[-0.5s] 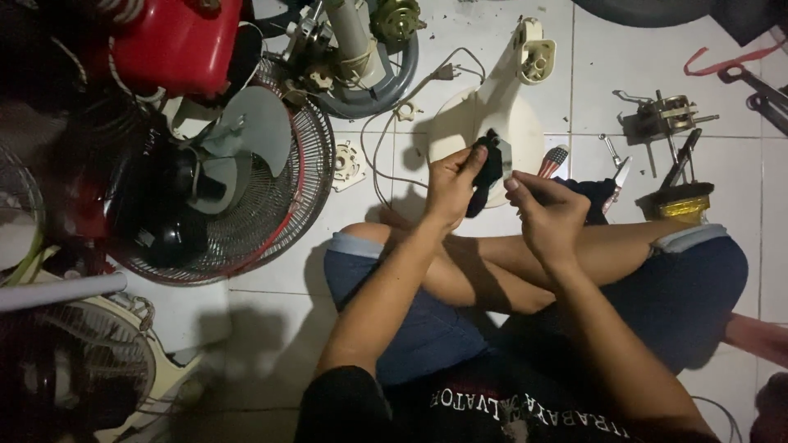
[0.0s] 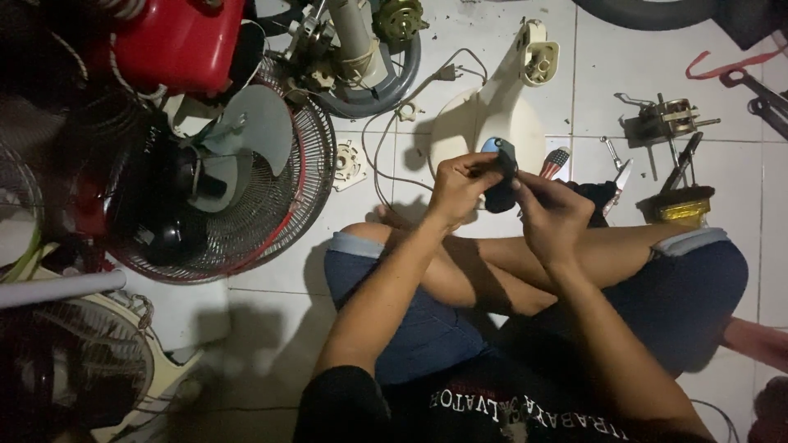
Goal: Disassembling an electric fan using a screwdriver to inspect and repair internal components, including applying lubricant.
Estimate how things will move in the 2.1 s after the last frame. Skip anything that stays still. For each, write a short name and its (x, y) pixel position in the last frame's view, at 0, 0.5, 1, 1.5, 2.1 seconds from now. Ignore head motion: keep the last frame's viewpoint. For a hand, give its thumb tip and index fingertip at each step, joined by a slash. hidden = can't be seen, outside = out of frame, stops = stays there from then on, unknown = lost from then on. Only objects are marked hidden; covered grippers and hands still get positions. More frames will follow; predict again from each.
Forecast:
black cloth: (499, 187) (503, 180) (505, 185) (509, 190) (503, 206)
small flat metal piece: (507, 159) (502, 160) (519, 169) (521, 168) (521, 182)
left hand: (504, 174)/(500, 158) (503, 180)/(505, 168) (512, 190)/(514, 182) (508, 189)/(516, 182) (512, 206)/(510, 195)

